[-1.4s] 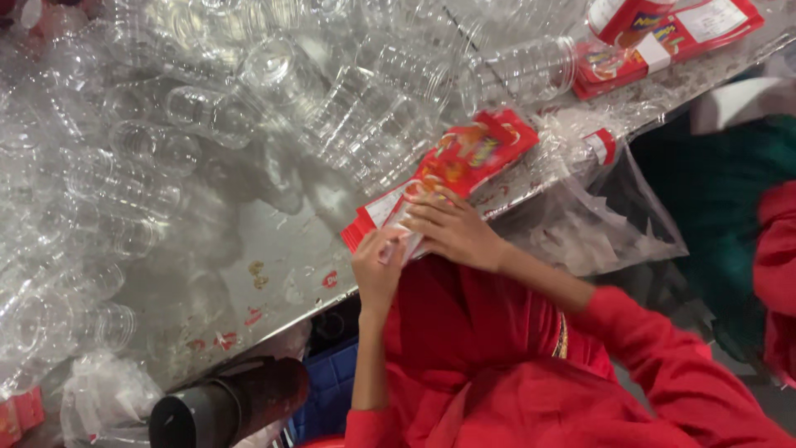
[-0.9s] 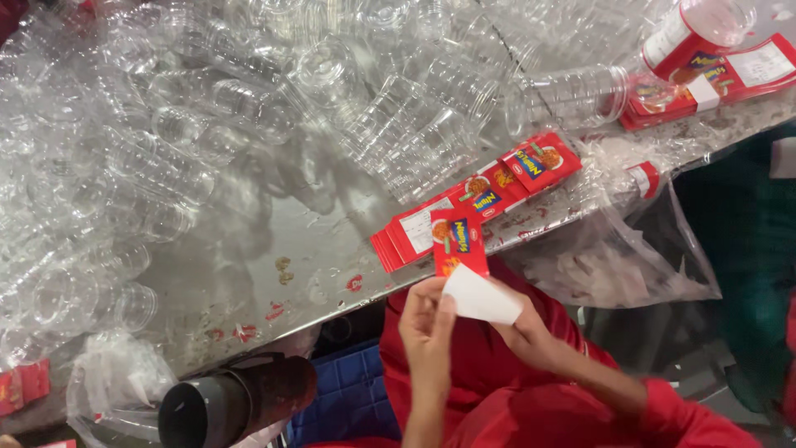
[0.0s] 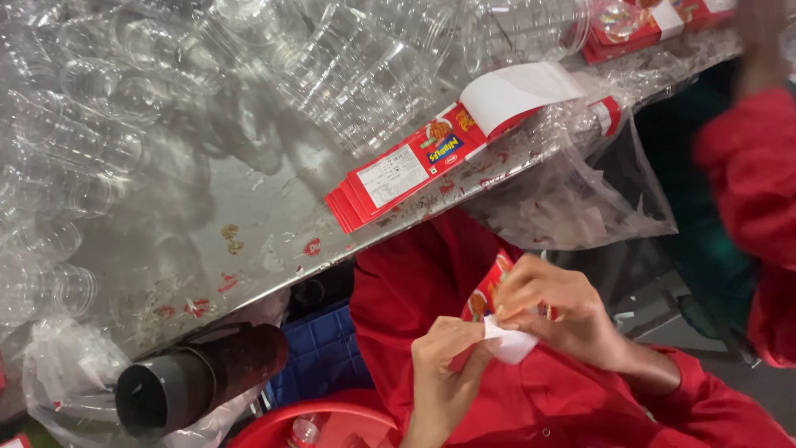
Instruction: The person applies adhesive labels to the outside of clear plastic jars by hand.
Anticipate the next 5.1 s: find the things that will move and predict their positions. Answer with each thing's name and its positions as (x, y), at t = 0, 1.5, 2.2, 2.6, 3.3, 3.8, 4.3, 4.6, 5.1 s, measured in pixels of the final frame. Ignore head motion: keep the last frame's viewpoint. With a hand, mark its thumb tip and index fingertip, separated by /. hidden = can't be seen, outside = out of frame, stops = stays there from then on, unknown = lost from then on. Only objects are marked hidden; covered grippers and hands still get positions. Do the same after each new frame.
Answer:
red printed jar label: (498, 311) (488, 289) (487, 275) (515, 280) (506, 279) (469, 284) (474, 286) stops
left hand: (492, 342)/(491, 330) (478, 358)/(486, 345) (496, 307)/(490, 298) (515, 314)/(506, 305) (514, 330)/(514, 325) (477, 320)/(471, 311) (480, 320)/(475, 311) (486, 315)/(484, 306) (479, 313)/(476, 303)
right hand: (503, 326)/(499, 308) (525, 330)/(511, 295) (530, 309)/(526, 280) (597, 311)/(574, 268) (520, 310)/(514, 314) (633, 136)/(595, 150) (618, 145)/(592, 161) (629, 151)/(608, 152) (687, 135)/(628, 122)

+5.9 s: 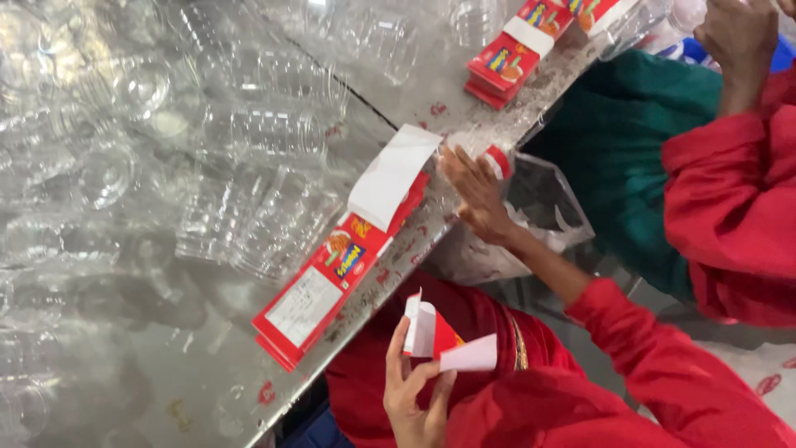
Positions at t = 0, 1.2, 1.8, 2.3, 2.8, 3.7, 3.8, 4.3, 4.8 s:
red printed jar label: (444, 336) (509, 358) (676, 216) (542, 447) (546, 435) (423, 342) (427, 345) (414, 342) (447, 107)
clear plastic jar: (284, 224) (284, 224) (455, 387) outside outside (428, 353) (428, 358) (412, 347) (421, 94)
red printed jar label: hidden hidden hidden hidden hidden hidden hidden (475, 392) (486, 283)
left hand: (453, 369)/(445, 362) (414, 336)/(366, 309) (401, 378)/(393, 360) outside/(490, 439) outside/(495, 434) (410, 386)/(399, 342) (425, 398)/(399, 347) (461, 369)/(448, 374) (429, 105)/(430, 67)
right hand: (457, 200)/(450, 147) (547, 316)/(541, 310) (737, 220)/(720, 208) (538, 438)/(507, 398) (514, 390)/(475, 343) (473, 370)/(472, 363) (469, 368)/(471, 363) (453, 349)/(441, 320) (512, 269)/(492, 268)

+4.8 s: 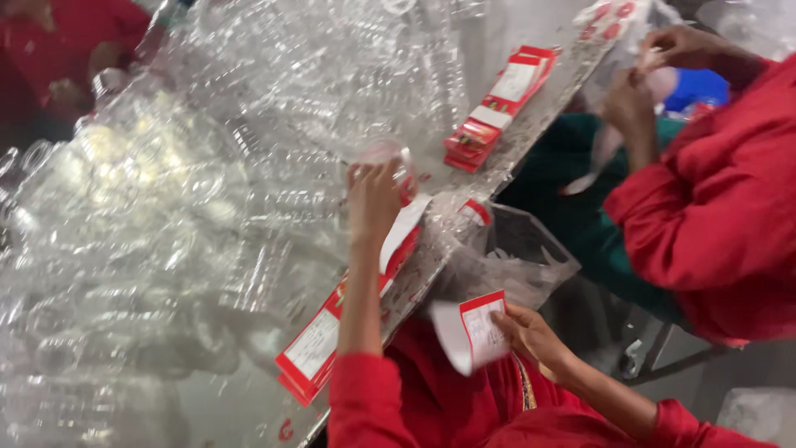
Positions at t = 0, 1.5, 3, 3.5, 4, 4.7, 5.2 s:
red printed jar label: (403, 184) (452, 158) (452, 158) (452, 158) (452, 158) (452, 158) hidden
clear plastic jar: (386, 177) (440, 165) (440, 165) (440, 165) (440, 165) (440, 165) hidden
red printed jar label: (473, 331) (451, 384) (422, 359) (414, 380) (423, 384) (454, 378) (533, 283)
clear plastic jar: (242, 256) (242, 256) (242, 256) (242, 256) (242, 256) (242, 256) (260, 264)
left hand: (397, 183)/(394, 156) (476, 420)/(471, 414) (462, 401)/(449, 387) (432, 424)/(430, 409) (437, 420)/(432, 407) (463, 408)/(461, 396) (264, 277)/(234, 306)
right hand: (493, 316)/(477, 317) (479, 368)/(483, 387) (473, 401)/(476, 388) (521, 195)/(499, 212) (525, 201)/(501, 212) (499, 345)/(479, 305) (569, 262)/(571, 260)

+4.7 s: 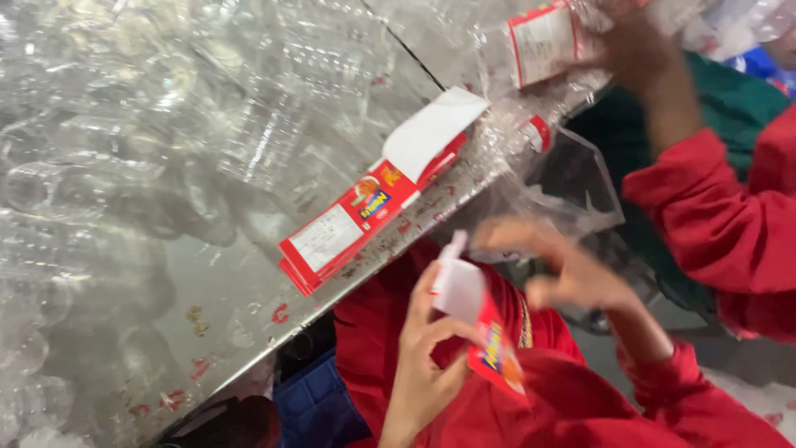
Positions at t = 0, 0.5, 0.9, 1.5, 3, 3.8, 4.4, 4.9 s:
red printed jar label: (479, 317) (572, 232) (671, 375) (527, 391) (483, 281) (525, 67) stops
clear plastic jar: (267, 137) (265, 147) (483, 363) (494, 379) (441, 298) (516, 71) stops
red printed jar label: (373, 198) (373, 198) (373, 198) (373, 198) (373, 198) (276, 200) (446, 340) (463, 327)
left hand: (472, 344)/(476, 333) (266, 163)/(230, 188) (472, 384)/(463, 378) (489, 437)/(481, 413) (486, 345)/(472, 325) (292, 244)/(296, 239) (432, 361)/(429, 363) (498, 380)/(485, 348)
right hand: (523, 289)/(509, 243) (625, 217)/(628, 214) (568, 333)/(576, 285) (533, 356)/(515, 305) (496, 319)/(468, 244) (543, 90)/(604, 60) (572, 358)/(488, 284) (503, 356)/(499, 310)

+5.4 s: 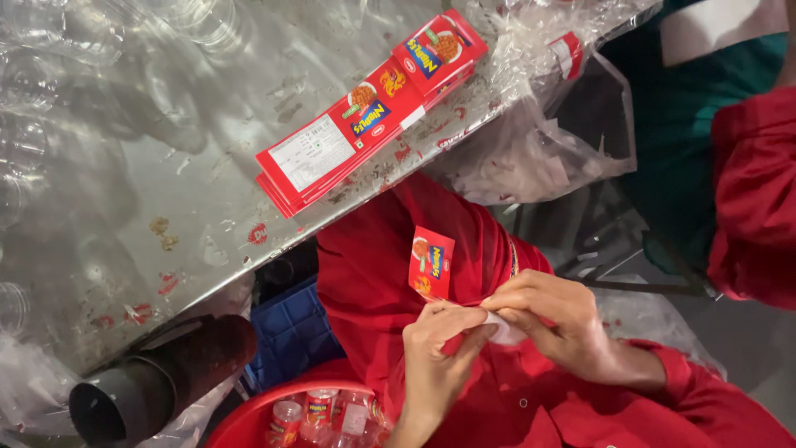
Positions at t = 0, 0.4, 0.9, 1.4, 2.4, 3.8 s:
red printed jar label: (454, 296) (445, 297) (427, 265) (354, 272) (436, 277) hidden
left hand: (494, 328)/(487, 316) (478, 320)/(475, 314) (448, 317)/(449, 304) (394, 326)/(271, 317) (448, 312)/(447, 303) (478, 213)/(460, 178)
right hand: (498, 313)/(492, 299) (487, 289)/(486, 297) (559, 239)/(558, 250) (483, 238)/(478, 233) (648, 142)/(600, 172) (491, 213)/(483, 198)

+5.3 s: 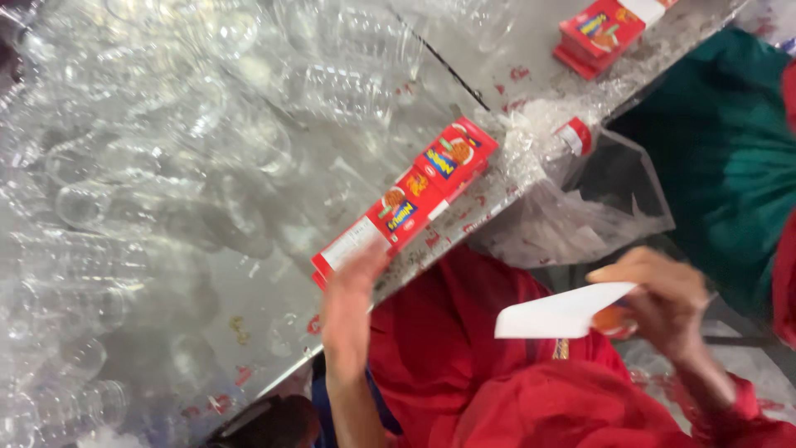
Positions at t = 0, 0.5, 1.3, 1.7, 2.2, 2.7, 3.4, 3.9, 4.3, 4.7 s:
red printed jar label: (572, 311) (613, 302) (545, 408) (553, 403) (546, 421) (434, 313) (488, 318) (537, 40) (530, 51) (530, 51)
clear plastic jar: (342, 97) (333, 100) (510, 388) (530, 405) (538, 421) (443, 302) (468, 329) (534, 35) (525, 53) (525, 53)
red printed jar label: (404, 203) (404, 203) (404, 203) (404, 203) (404, 203) (404, 203) (404, 203) (404, 203) (298, 236) (433, 298)
left hand: (346, 286)/(375, 242) (351, 142)/(344, 144) (528, 433)/(502, 407) (512, 443)/(502, 420) outside/(501, 414) (459, 356)/(408, 322) (502, 363)/(487, 336) (365, 267)/(359, 251) (270, 277)/(262, 274) (469, 362)/(436, 316)
right hand: (616, 282)/(602, 271) (646, 283)/(642, 272) (540, 435)/(522, 382) (580, 380)/(557, 321) (537, 366)/(490, 328) (507, 334)/(529, 328) (518, 363)/(470, 269) (512, 75)/(565, 14) (519, 170)/(589, 116) (473, 360)/(471, 337)

